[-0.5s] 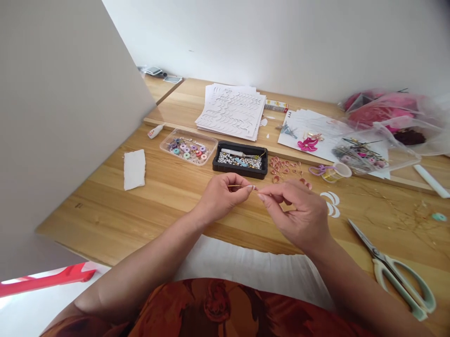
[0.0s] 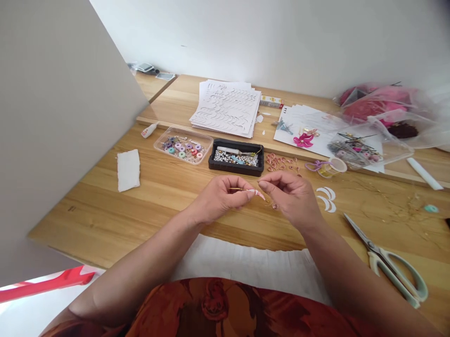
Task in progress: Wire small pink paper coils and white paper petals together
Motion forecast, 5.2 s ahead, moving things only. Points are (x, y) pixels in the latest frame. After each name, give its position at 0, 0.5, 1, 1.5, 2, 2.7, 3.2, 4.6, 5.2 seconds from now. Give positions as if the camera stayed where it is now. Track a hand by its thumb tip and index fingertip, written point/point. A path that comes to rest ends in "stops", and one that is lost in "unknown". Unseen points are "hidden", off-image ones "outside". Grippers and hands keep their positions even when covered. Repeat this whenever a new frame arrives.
pink and white paper petal on thin wire: (257, 193) (246, 177) (257, 197) (245, 174) (258, 198) (246, 178) (259, 197) (256, 190) (247, 185)
left hand: (260, 193)/(251, 197) (250, 178)/(241, 183) (259, 197)/(250, 200) (246, 174)/(240, 180) (260, 197)/(251, 200) (250, 178)/(241, 183) (259, 197)/(250, 200) (257, 190)/(249, 193) (251, 184)/(243, 188)
right hand: (258, 184)/(259, 187) (256, 195)/(253, 198) (260, 184)/(260, 186) (246, 195)/(250, 201) (264, 185)/(263, 188) (251, 196)/(252, 201) (260, 185)/(263, 189) (254, 185)/(257, 189) (257, 193)/(254, 196)

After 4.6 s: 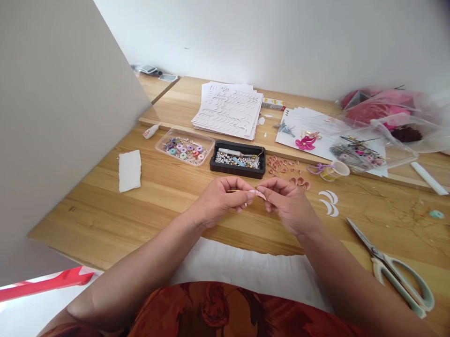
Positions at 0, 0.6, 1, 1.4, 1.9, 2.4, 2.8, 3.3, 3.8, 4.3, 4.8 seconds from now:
pink and white paper petal on thin wire: (258, 193) (249, 187) (257, 197) (257, 196) (258, 199) (251, 181) (254, 180) (285, 222) (301, 226) (284, 190) (295, 211)
left hand: (258, 192)/(250, 196) (252, 187)/(244, 191) (258, 197)/(250, 199) (257, 196)/(251, 199) (257, 199)/(250, 202) (252, 180)/(244, 185) (255, 181)/(247, 186) (285, 222)/(268, 221) (321, 250)/(280, 237) (289, 193)/(270, 196) (299, 214)/(275, 214)
right hand: (256, 188)/(258, 191) (259, 196)/(256, 198) (263, 186)/(262, 189) (262, 184)/(263, 188) (263, 187)/(263, 190) (252, 191)/(256, 197) (266, 200)/(259, 204) (302, 202)/(297, 210) (291, 224)/(285, 220) (305, 233)/(294, 243) (321, 191)/(315, 200)

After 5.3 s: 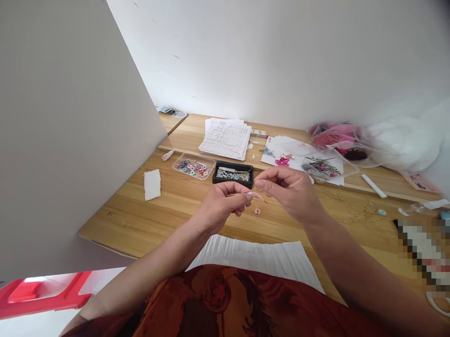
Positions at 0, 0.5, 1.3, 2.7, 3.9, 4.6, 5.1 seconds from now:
pink and white paper petal on thin wire: (255, 195) (256, 196) (256, 194) (250, 188) (251, 192) (250, 186) (249, 186)
left hand: (259, 195)/(249, 199) (259, 196)/(250, 199) (258, 194)/(251, 198) (253, 190)/(245, 195) (254, 192)/(246, 197) (251, 186)/(244, 191) (250, 187)/(244, 191)
right hand: (255, 181)/(256, 184) (256, 183)/(256, 187) (258, 179)/(259, 181) (258, 183)/(255, 186) (259, 187)/(256, 190) (249, 190)/(251, 194) (252, 204)/(249, 208)

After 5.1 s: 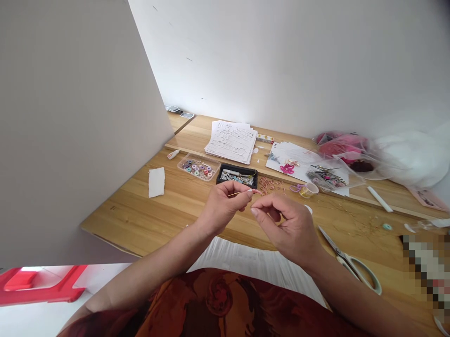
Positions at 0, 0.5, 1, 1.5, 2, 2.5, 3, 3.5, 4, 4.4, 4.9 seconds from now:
pink and white paper petal on thin wire: (256, 191) (256, 195) (255, 194) (256, 198) (258, 200) (260, 200) (252, 187) (258, 200) (259, 197) (253, 187) (255, 190)
left hand: (257, 192)/(250, 196) (260, 195)/(251, 200) (260, 196)/(251, 199) (261, 202)/(252, 201) (262, 203)/(253, 203) (262, 200)/(254, 204) (253, 188)/(246, 193) (262, 201)/(253, 203) (262, 198)/(253, 201) (255, 189)/(248, 192) (256, 191)/(249, 193)
right hand: (258, 210)/(255, 213) (267, 198)/(264, 202) (262, 201)/(258, 205) (262, 189)/(261, 192) (261, 189)/(260, 192) (260, 187)/(261, 189) (252, 208)/(252, 211) (265, 188)/(261, 192) (258, 189)/(260, 193) (251, 209)/(252, 213) (258, 208)/(255, 213)

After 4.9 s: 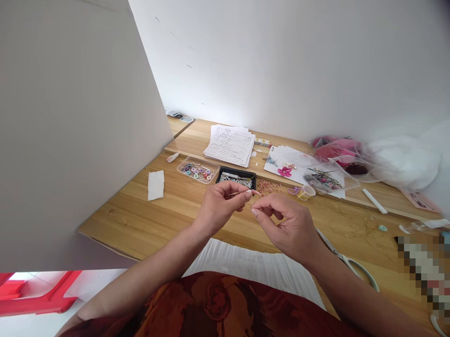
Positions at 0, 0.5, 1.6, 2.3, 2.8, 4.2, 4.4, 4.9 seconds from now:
pink and white paper petal on thin wire: (255, 192) (255, 193) (257, 200) (261, 204) (250, 192) (257, 199) stops
left hand: (255, 193)/(248, 195) (255, 194)/(249, 195) (260, 204)/(254, 202) (261, 206)/(253, 204) (254, 194)/(248, 193) (260, 202)/(255, 198) (261, 203)/(254, 199) (257, 199)/(254, 200)
right hand: (258, 209)/(255, 214) (258, 210)/(252, 213) (258, 195)/(258, 197) (259, 200)/(265, 207) (252, 196)/(253, 194) (260, 196)/(260, 198) stops

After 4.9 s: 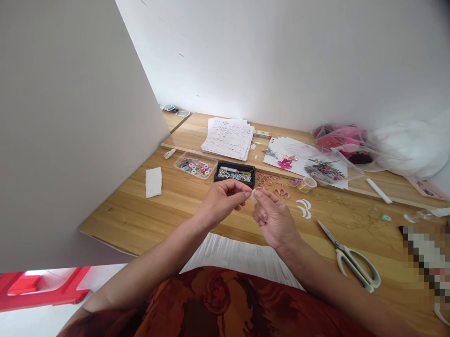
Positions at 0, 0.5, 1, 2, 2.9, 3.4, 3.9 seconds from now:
pink and white paper petal on thin wire: (253, 195) (253, 194) (254, 192) (251, 187) (255, 197) (258, 209) (257, 213)
left hand: (254, 193)/(251, 194) (253, 193)/(251, 194) (255, 193)/(251, 194) (251, 189)/(245, 192) (256, 198)/(252, 200) (253, 203)/(254, 204) (251, 207)/(255, 210)
right hand: (256, 192)/(256, 193) (255, 190)/(257, 193) (256, 191)/(255, 193) (250, 200)/(251, 198) (254, 196)/(255, 200) (264, 216)/(259, 214) (262, 218)/(256, 219)

